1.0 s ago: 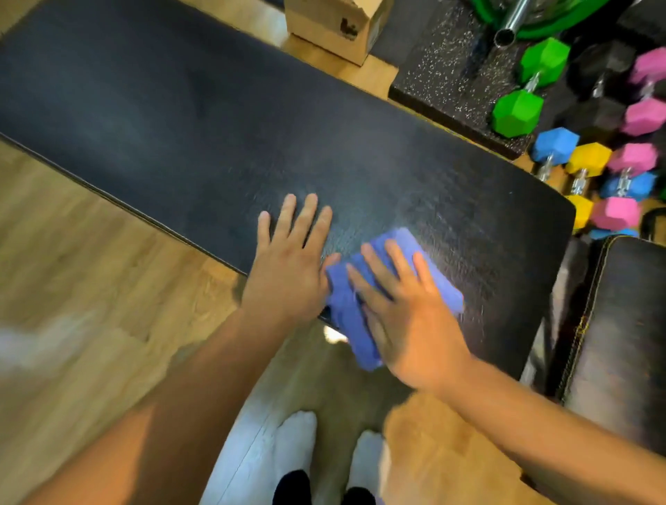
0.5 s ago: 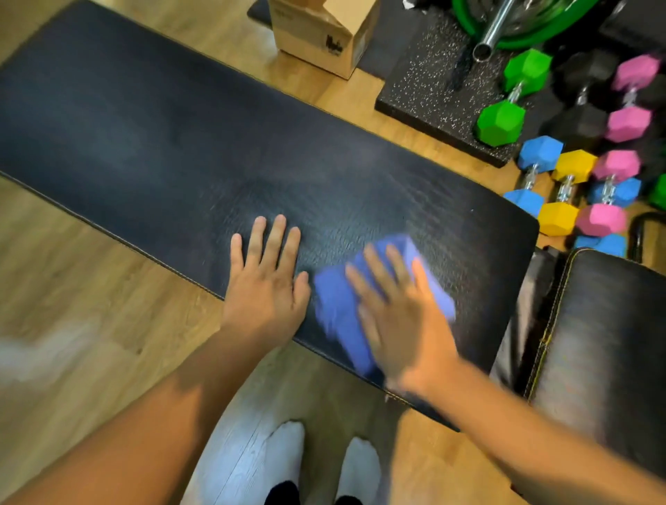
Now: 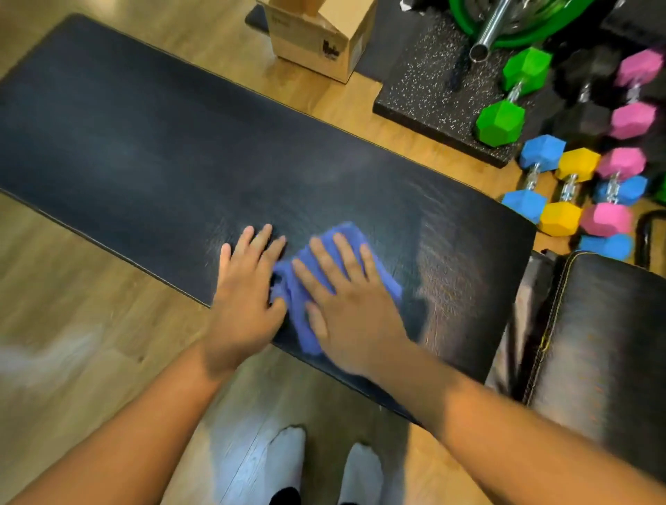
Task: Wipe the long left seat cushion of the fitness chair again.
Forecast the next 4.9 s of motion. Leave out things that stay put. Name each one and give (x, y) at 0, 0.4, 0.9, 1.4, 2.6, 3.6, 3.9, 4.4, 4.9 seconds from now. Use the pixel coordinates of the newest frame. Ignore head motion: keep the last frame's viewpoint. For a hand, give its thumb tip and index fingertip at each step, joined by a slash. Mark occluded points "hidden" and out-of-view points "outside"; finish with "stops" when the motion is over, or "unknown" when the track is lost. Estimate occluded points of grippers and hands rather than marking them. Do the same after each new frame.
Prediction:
blue cleaning towel: (333, 284) (377, 213) (222, 120) (194, 108) (119, 69) outside outside (76, 45) (162, 138)
left hand: (284, 285)/(279, 240) (281, 257)/(280, 220) (112, 174)/(122, 155) (89, 174)/(104, 152) (116, 63)/(125, 44) outside outside outside/(1, 46) (138, 151)/(149, 125)
right hand: (307, 300)/(300, 257) (357, 212)/(366, 174) (195, 121)/(207, 90) (172, 114)/(197, 82) (120, 96)/(110, 47) (0, 104)/(4, 92) outside (55, 55)/(68, 23) (149, 163)/(159, 133)

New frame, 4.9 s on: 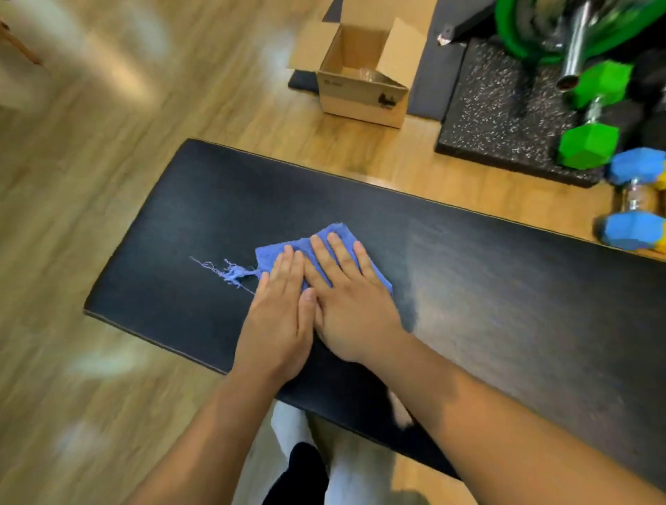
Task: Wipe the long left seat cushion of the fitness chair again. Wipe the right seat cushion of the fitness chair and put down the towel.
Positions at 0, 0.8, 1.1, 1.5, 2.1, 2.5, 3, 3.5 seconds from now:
blue cleaning towel: (317, 263) outside outside outside outside outside outside outside
left hand: (310, 291)/(299, 251) outside outside outside outside outside outside outside
right hand: (309, 293)/(303, 254) outside outside outside outside outside outside outside

